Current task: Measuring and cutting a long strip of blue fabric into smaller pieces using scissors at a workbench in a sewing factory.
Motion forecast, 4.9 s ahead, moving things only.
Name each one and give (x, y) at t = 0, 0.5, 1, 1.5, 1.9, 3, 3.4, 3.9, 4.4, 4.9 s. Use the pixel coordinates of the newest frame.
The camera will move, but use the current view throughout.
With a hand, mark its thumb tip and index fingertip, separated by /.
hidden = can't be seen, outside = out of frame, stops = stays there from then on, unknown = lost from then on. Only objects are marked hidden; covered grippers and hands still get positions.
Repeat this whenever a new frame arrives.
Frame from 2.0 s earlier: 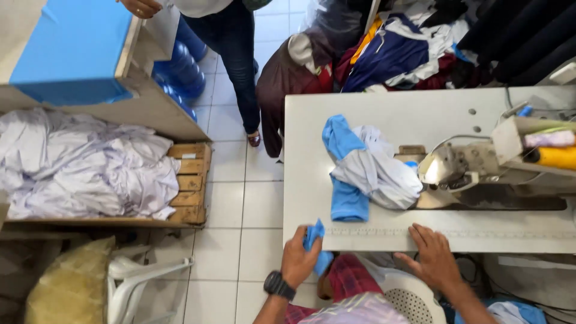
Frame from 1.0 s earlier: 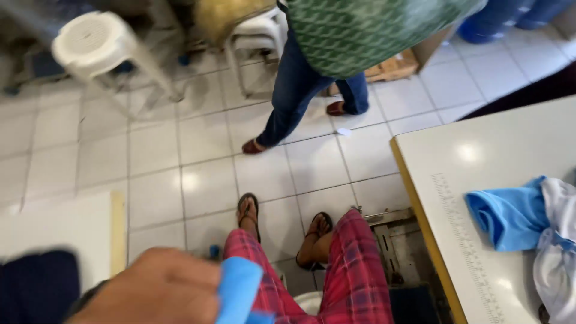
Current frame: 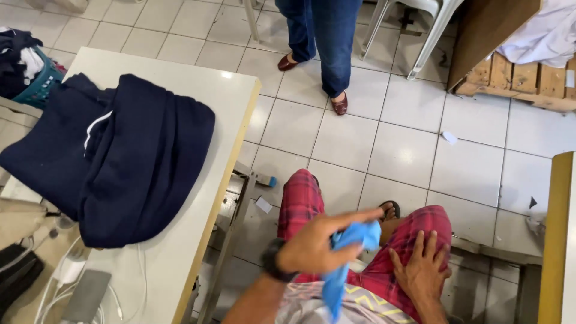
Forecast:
left hand: (359, 248)/(375, 214) (356, 244)/(354, 240) (353, 244)/(349, 244) (354, 244)/(349, 245) (354, 245)/(349, 245) (354, 246)/(350, 244) (355, 245)/(351, 242) stops

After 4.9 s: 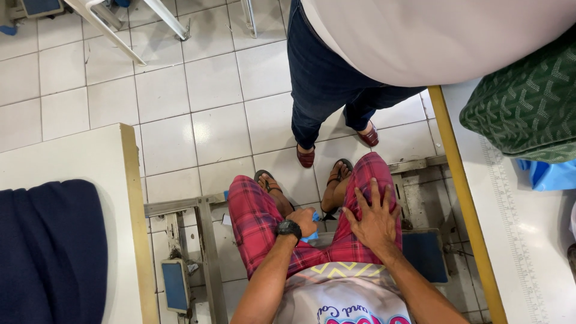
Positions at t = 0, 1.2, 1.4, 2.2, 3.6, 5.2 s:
long blue fabric strip: (311, 230) (312, 227) (323, 224) (509, 115) outside outside
left hand: (316, 221)/(313, 216) (319, 219)/(317, 216) (329, 218)/(325, 212) (531, 133)/(518, 104) outside outside
right hand: (344, 208)/(356, 190) (355, 210)/(364, 195) (371, 227)/(378, 215) outside outside unknown

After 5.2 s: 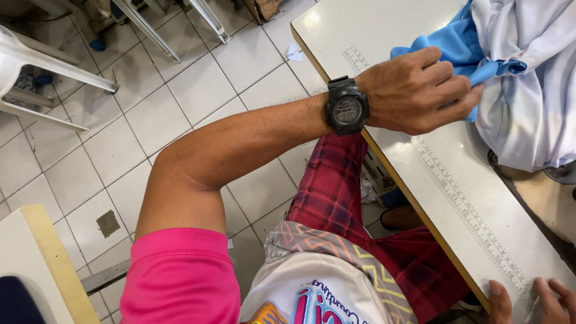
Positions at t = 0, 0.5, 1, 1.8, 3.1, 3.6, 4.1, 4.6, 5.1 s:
long blue fabric strip: (480, 77) (478, 76) (475, 85) (409, 129) outside (428, 40) (430, 22) outside outside
white shirt with blue sleeves: (524, 72) (524, 72) (524, 72) (532, 71) outside (511, 20) (514, 10) (502, 10) outside
left hand: (472, 100)/(477, 91) (470, 102)/(475, 90) (469, 108)/(475, 95) (491, 60)/(493, 27) unknown

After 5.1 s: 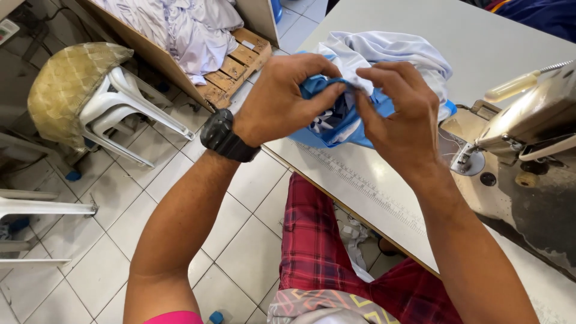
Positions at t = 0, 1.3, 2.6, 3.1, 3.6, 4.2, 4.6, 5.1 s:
long blue fabric strip: (315, 88) (338, 149) (302, 170) (319, 184) (322, 181) (334, 182) (385, 228) (351, 179)
white shirt with blue sleeves: (369, 76) (369, 87) (363, 104) (373, 112) (380, 95) stops
left hand: (340, 87)/(338, 81) (339, 132)/(346, 121) (316, 184)/(321, 171) (337, 188)/(332, 174) (343, 182)/(340, 170) (361, 191)/(355, 173) (484, 269)/(495, 245) (423, 169)/(427, 153)
right hand: (353, 91)/(363, 70) (396, 121)/(394, 123) outside unknown

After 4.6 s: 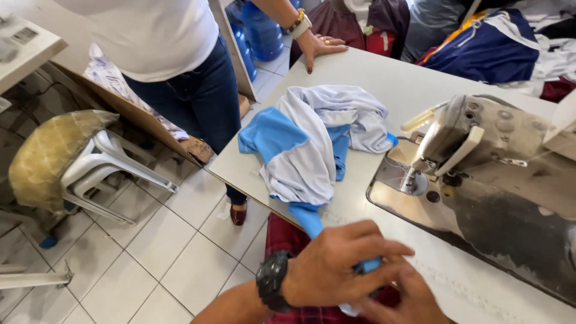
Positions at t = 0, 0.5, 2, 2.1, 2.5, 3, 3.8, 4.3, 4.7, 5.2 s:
long blue fabric strip: (337, 248) (296, 205) (182, 196) (201, 201) (345, 188) (310, 189) (339, 225) (380, 190) (401, 237) (388, 233)
white shirt with blue sleeves: (313, 140) (313, 140) (313, 140) (313, 140) (313, 140) (313, 140) (313, 140) (313, 140) (307, 137) (362, 121)
left hand: (404, 267)/(409, 245) (317, 184)/(323, 172) unknown
right hand: (356, 298)/(373, 246) (298, 230)/(296, 209) (338, 151)/(323, 136) (341, 150)/(327, 138) (367, 166)/(363, 153) (395, 240)/(384, 212) (490, 282)/(501, 270) unknown

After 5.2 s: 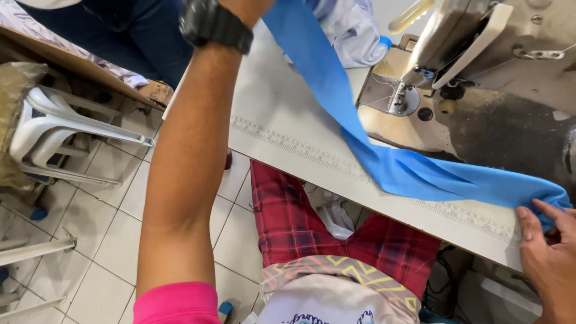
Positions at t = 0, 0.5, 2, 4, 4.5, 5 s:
long blue fabric strip: (378, 162) (384, 159) (340, 151) (107, 173) (147, 188) (264, 219)
white shirt with blue sleeves: (342, 31) (299, 35) stops
left hand: (295, 45)/(282, 10) (297, 44)/(306, 4) (281, 124)/(266, 103) unknown

